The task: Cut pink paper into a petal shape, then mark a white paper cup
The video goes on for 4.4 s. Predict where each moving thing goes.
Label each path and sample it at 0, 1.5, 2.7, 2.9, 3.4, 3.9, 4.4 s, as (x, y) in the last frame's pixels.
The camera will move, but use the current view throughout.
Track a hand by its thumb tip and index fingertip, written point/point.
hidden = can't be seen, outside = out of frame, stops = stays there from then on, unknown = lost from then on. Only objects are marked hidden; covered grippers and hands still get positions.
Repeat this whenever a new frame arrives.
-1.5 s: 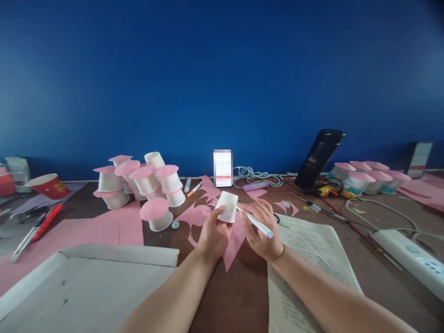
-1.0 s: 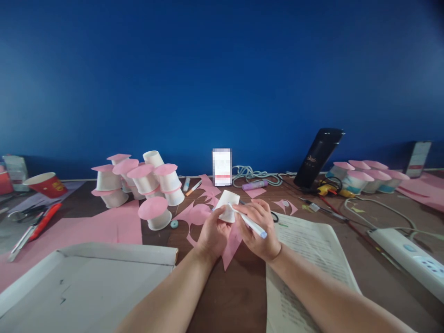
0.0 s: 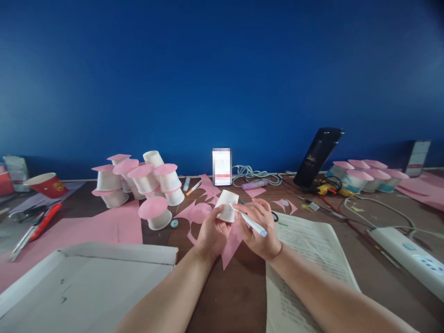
white paper cup: (227, 205) (232, 208) (241, 209) (240, 209) (225, 207) stops
white marker with lavender end: (252, 222) (256, 205) (262, 204) (262, 205) (256, 211) (254, 219) (254, 218)
left hand: (224, 205)/(226, 202) (226, 204)/(229, 201) (240, 213)/(244, 205) (248, 219)/(249, 209) (228, 206)/(226, 200) unknown
right hand: (238, 214)/(232, 206) (248, 197)/(245, 190) (253, 193)/(247, 193) (250, 195)/(246, 194) (246, 206)/(242, 193) (241, 212)/(236, 205) (241, 210)/(236, 204)

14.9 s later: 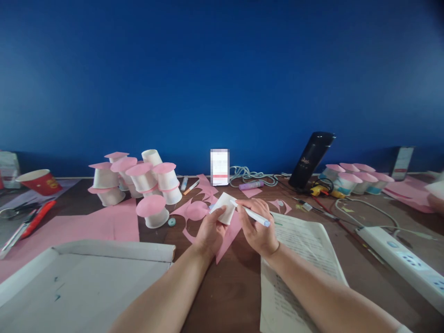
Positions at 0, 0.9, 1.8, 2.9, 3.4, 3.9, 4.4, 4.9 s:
right hand: (241, 208)/(237, 204) (239, 210)/(235, 206) (240, 209)/(236, 205) (242, 200)/(244, 191) (241, 208)/(237, 202) stops

